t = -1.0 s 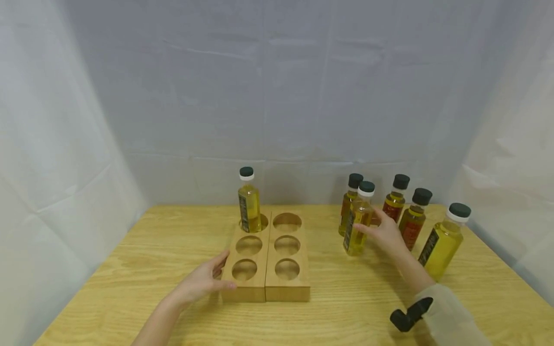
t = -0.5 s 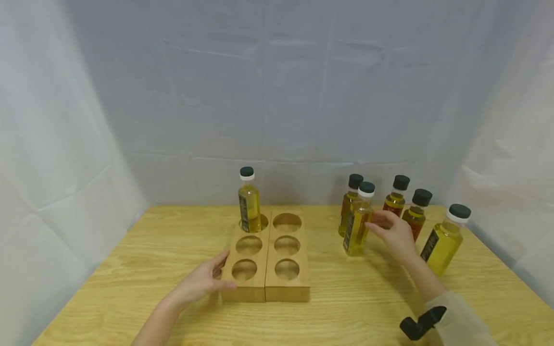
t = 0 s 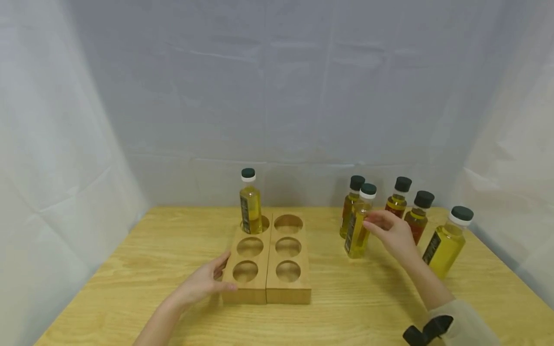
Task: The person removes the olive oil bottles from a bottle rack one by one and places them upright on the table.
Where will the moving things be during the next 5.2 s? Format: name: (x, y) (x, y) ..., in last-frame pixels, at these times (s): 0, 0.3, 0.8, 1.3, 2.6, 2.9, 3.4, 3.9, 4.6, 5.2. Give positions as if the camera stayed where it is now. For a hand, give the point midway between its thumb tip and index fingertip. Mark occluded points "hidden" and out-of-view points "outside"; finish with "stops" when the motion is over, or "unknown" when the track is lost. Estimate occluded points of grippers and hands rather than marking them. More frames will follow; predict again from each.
olive oil bottle with green cap and dark label: (250, 205) (250, 205) (250, 205) (250, 205) (251, 204) (251, 204) (255, 202) (263, 189) (286, 187) (316, 206)
right hand: (355, 217) (337, 212) (307, 203) (279, 197) (243, 195) (244, 198) (249, 196) (258, 180) (280, 179) (311, 197)

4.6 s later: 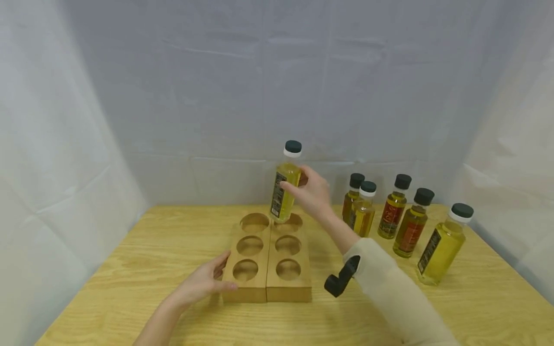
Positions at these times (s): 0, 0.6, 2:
olive oil bottle with green cap and dark label: (286, 185) (315, 205) (375, 241)
right hand: (279, 178) (311, 195) (367, 230)

